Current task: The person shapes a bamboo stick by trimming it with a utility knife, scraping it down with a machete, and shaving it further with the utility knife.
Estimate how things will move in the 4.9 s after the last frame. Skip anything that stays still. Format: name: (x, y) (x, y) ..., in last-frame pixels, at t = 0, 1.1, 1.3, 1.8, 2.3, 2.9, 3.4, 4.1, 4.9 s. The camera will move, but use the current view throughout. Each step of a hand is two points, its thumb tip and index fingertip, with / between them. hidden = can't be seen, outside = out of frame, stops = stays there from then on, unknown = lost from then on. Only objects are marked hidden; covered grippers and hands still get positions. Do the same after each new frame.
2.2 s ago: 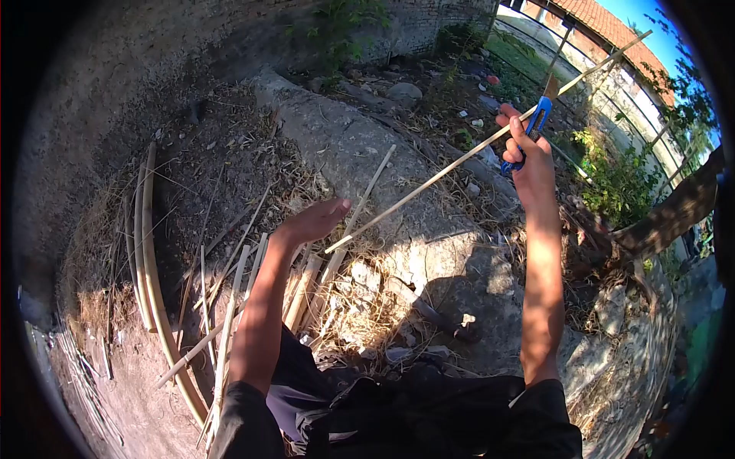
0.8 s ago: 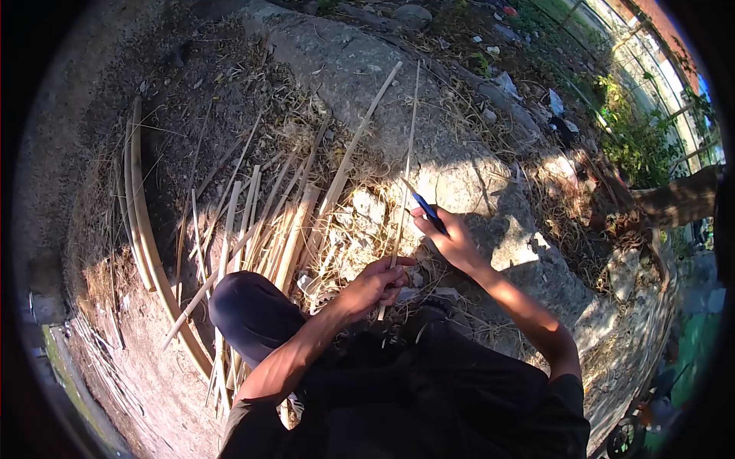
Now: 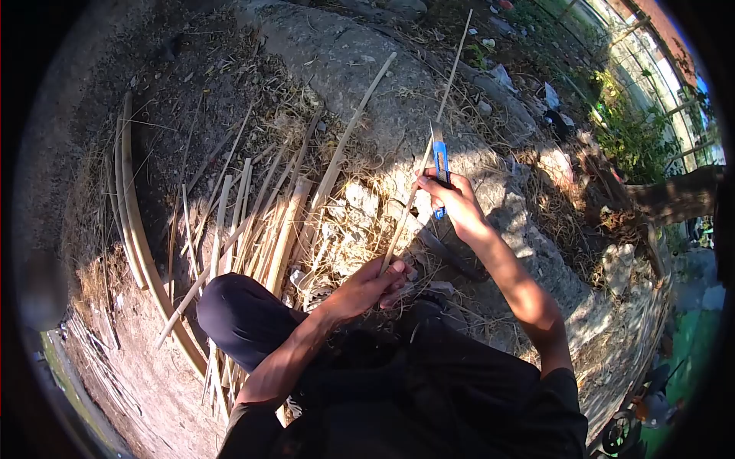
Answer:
thin bamboo stick: (430, 147) (408, 166) (406, 171) (406, 170) (417, 168) (417, 134) (412, 129) (433, 126) (412, 138)
blue utility knife: (440, 163) (398, 241) (396, 248) (390, 248) (442, 193) (393, 233) (394, 228) (452, 175) (451, 202)
left hand: (403, 262)/(411, 274) (383, 258)/(394, 267) (384, 262)/(393, 272) (385, 262)/(391, 274) (390, 268)/(391, 283) (387, 254)/(393, 271) (388, 256)/(391, 271) (398, 263)/(402, 274) (385, 253)/(394, 267)
right hand: (424, 181)/(421, 180) (408, 255)/(413, 244) (405, 263)/(409, 250) (402, 261)/(412, 254) (450, 199)/(455, 202) (405, 245)/(416, 233) (405, 237)/(417, 225) (426, 189)/(424, 183) (454, 207)/(461, 205)

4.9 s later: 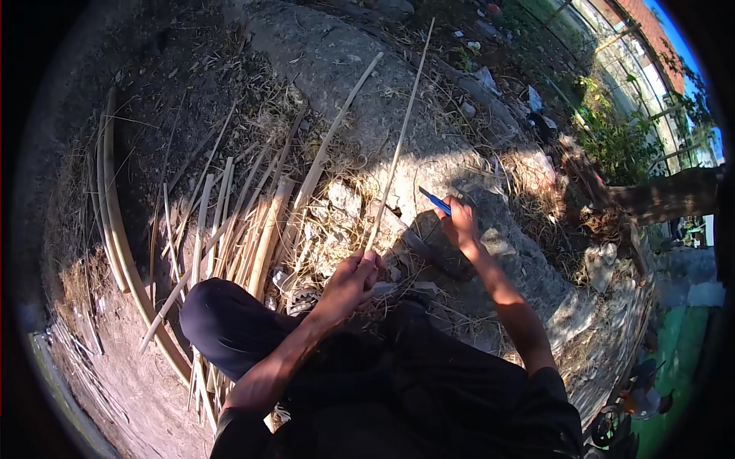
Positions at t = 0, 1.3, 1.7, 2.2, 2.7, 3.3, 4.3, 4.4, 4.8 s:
thin bamboo stick: (401, 138) (376, 120) (354, 139) (379, 160) (378, 163) (381, 159) stops
blue utility knife: (438, 202) (463, 221) stops
machete: (416, 241) (404, 232) (449, 185) (325, 230) (310, 240) (312, 239) (318, 232) (332, 209) (318, 233)
left hand: (373, 253)/(381, 268) (363, 246)/(367, 258) (374, 259)/(362, 256) (382, 274)/(372, 275) (389, 287)/(387, 279) (389, 290)/(381, 286) (394, 290)/(383, 290) (394, 287)/(381, 290) (387, 279)/(374, 280)
right hand: (438, 207)/(446, 205) (432, 261)/(444, 250) (481, 217)/(492, 224) (393, 267)/(405, 251) (377, 272)/(387, 256) (379, 267)/(390, 256) (382, 266)/(399, 258) (391, 259)/(389, 246) (381, 263)/(397, 255)

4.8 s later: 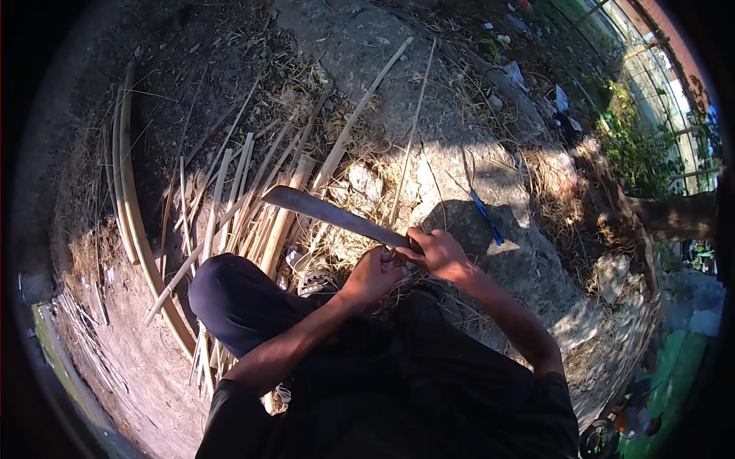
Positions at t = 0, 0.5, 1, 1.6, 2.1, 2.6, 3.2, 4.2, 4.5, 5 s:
thin bamboo stick: (410, 145) (410, 146) (419, 153) (423, 152) (424, 153) (431, 153) (432, 151) (431, 160) stops
machete: (340, 217) (338, 215) (341, 215) (338, 221) (338, 208) (340, 211) (347, 205) (361, 189) stops
left hand: (404, 268)/(391, 268) (414, 273)/(390, 275) (403, 274)/(391, 268) (400, 272)/(390, 261) (398, 271)/(391, 258) (402, 269)/(391, 257) (400, 274)/(388, 266) (401, 276)/(387, 265) (414, 279)/(397, 271) (419, 267)/(406, 274)
right hand: (399, 251)/(416, 244) (397, 249)/(413, 238) (397, 252)/(411, 245) (393, 253)/(411, 242) (392, 249)/(406, 237) (393, 250)/(410, 240) (403, 250)/(414, 246) (408, 236)/(417, 231) stops

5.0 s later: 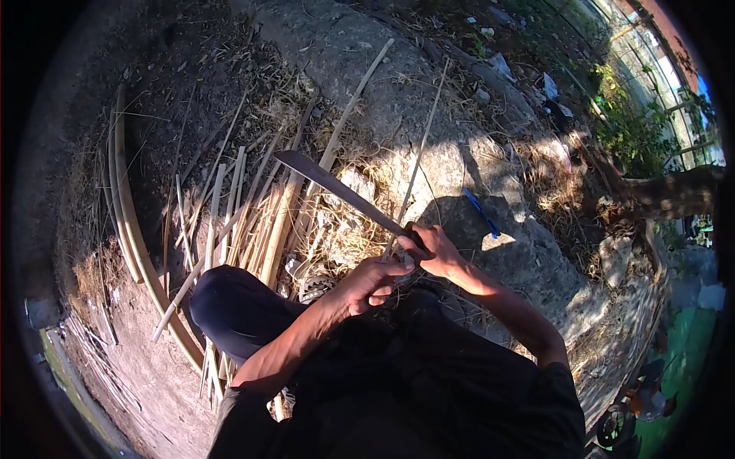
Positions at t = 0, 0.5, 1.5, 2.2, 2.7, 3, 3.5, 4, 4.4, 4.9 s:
thin bamboo stick: (419, 158) (418, 155) (414, 152) (414, 154) (416, 180) (420, 181) (403, 184) (394, 190) (392, 185) (391, 178)
machete: (347, 194) (338, 224) (339, 222) (342, 214) (331, 234) (315, 262) (312, 277) (314, 282) (312, 295) (315, 275)
left hand: (410, 266)/(398, 273) (406, 265)/(396, 268) (410, 263)/(401, 272) (395, 260)/(400, 277) (403, 291)/(407, 315) (410, 314)/(415, 345) (404, 335)/(389, 337) (415, 336)/(381, 324) (412, 325)/(386, 317) (413, 317)/(395, 313)
right hand: (399, 241)/(411, 240) (404, 258)/(412, 243) (405, 261)/(411, 253) (403, 256)/(415, 248) (415, 274)/(423, 259) (423, 284)/(429, 265) (418, 305)/(415, 277) (408, 299)/(413, 281) (407, 301)/(412, 291) (404, 292)/(403, 281)

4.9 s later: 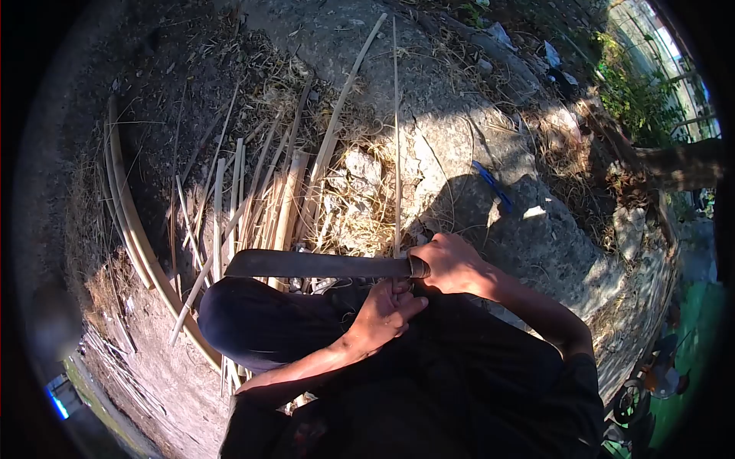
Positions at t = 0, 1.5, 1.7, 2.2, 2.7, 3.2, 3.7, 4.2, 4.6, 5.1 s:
thin bamboo stick: (397, 156) (416, 141) (416, 142) (431, 148) stops
machete: (324, 265) (342, 233) (338, 234) (338, 222) (334, 227) (348, 196) (353, 191) (351, 194) (384, 157) (336, 228)
left hand: (431, 305)/(411, 301) (408, 268)/(408, 269) (402, 263)/(412, 269) (394, 261)/(396, 264) (395, 262)/(396, 265) (391, 267)/(392, 263) (396, 262)/(397, 265) (396, 263)/(397, 268) (398, 263)/(399, 268) (427, 276)/(416, 282)
right hand: (420, 277)/(417, 264) (421, 257)/(426, 248) (418, 258)/(423, 250) (414, 256)/(420, 250) (411, 261)/(418, 253) (415, 239)/(421, 234) (416, 238)/(424, 233) (420, 241)/(427, 237) (437, 209)/(446, 209) (411, 269)/(416, 260)

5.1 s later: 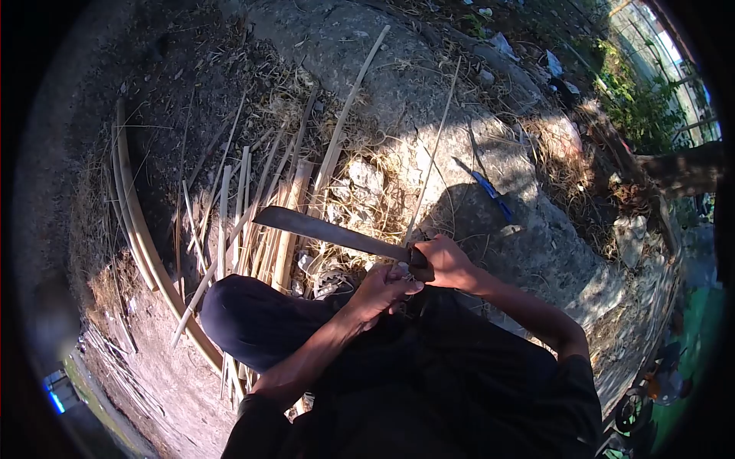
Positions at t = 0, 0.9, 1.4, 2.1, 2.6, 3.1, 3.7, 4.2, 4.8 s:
thin bamboo stick: (432, 161) (426, 157) (425, 155) (428, 157) (432, 158) (432, 165) (435, 165) (435, 168) (393, 155)
machete: (338, 235) (351, 208) (337, 228) (347, 211) (340, 224) (359, 197) (388, 161) (391, 152) (288, 226)
left hand: (423, 283)/(413, 288) (417, 284)/(404, 286) (410, 271)/(392, 280) (404, 273)/(391, 281) (405, 276)/(393, 282) (403, 278)/(390, 284) (406, 280)/(393, 279) (404, 291)/(389, 293) (350, 326)/(329, 339)
right hand: (410, 277)/(415, 268) (419, 253)/(429, 250) (410, 262)/(417, 255) (417, 252)/(423, 248) (414, 255)/(419, 249) (425, 230)/(432, 229) (445, 205)/(450, 207) (450, 194)/(456, 192) (381, 269)/(391, 250)

